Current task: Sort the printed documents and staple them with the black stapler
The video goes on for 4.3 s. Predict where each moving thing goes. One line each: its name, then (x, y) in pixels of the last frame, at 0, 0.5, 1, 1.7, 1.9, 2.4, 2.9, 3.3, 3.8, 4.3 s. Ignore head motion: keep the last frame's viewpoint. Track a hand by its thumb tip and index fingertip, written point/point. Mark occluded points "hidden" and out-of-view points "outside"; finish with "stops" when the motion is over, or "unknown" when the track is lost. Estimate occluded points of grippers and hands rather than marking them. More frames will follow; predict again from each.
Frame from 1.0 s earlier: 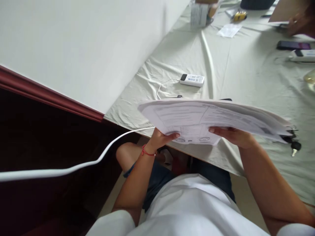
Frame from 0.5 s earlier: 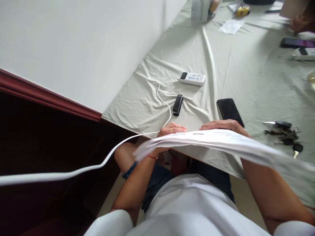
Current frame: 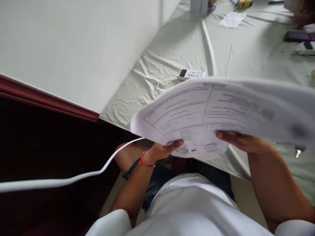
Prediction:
stack of printed documents: (204, 117) (193, 146) (194, 152) (197, 151) (193, 149) (189, 150) (190, 153) (193, 155) (194, 156) (196, 153)
black stapler: (177, 103) (177, 103) (177, 103) (177, 103) (177, 103) (177, 103) (177, 107) (178, 110) (177, 110) (178, 107)
left hand: (185, 145)/(184, 135) (172, 140)/(178, 140) (175, 142)/(181, 144) (174, 139)/(176, 144) (171, 137)/(173, 142) (171, 137)/(172, 143) (171, 139)/(172, 146) (172, 142)/(172, 149) (172, 142)/(175, 146) (180, 152)/(183, 154)

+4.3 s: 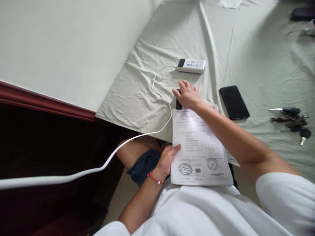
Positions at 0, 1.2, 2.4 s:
black smartphone: (234, 102) (235, 103) (238, 110)
left hand: (183, 146)/(186, 148) (182, 146)/(186, 148) (183, 153)/(187, 151)
right hand: (175, 90)/(178, 82) (226, 108)/(245, 98) (208, 121)/(210, 110)

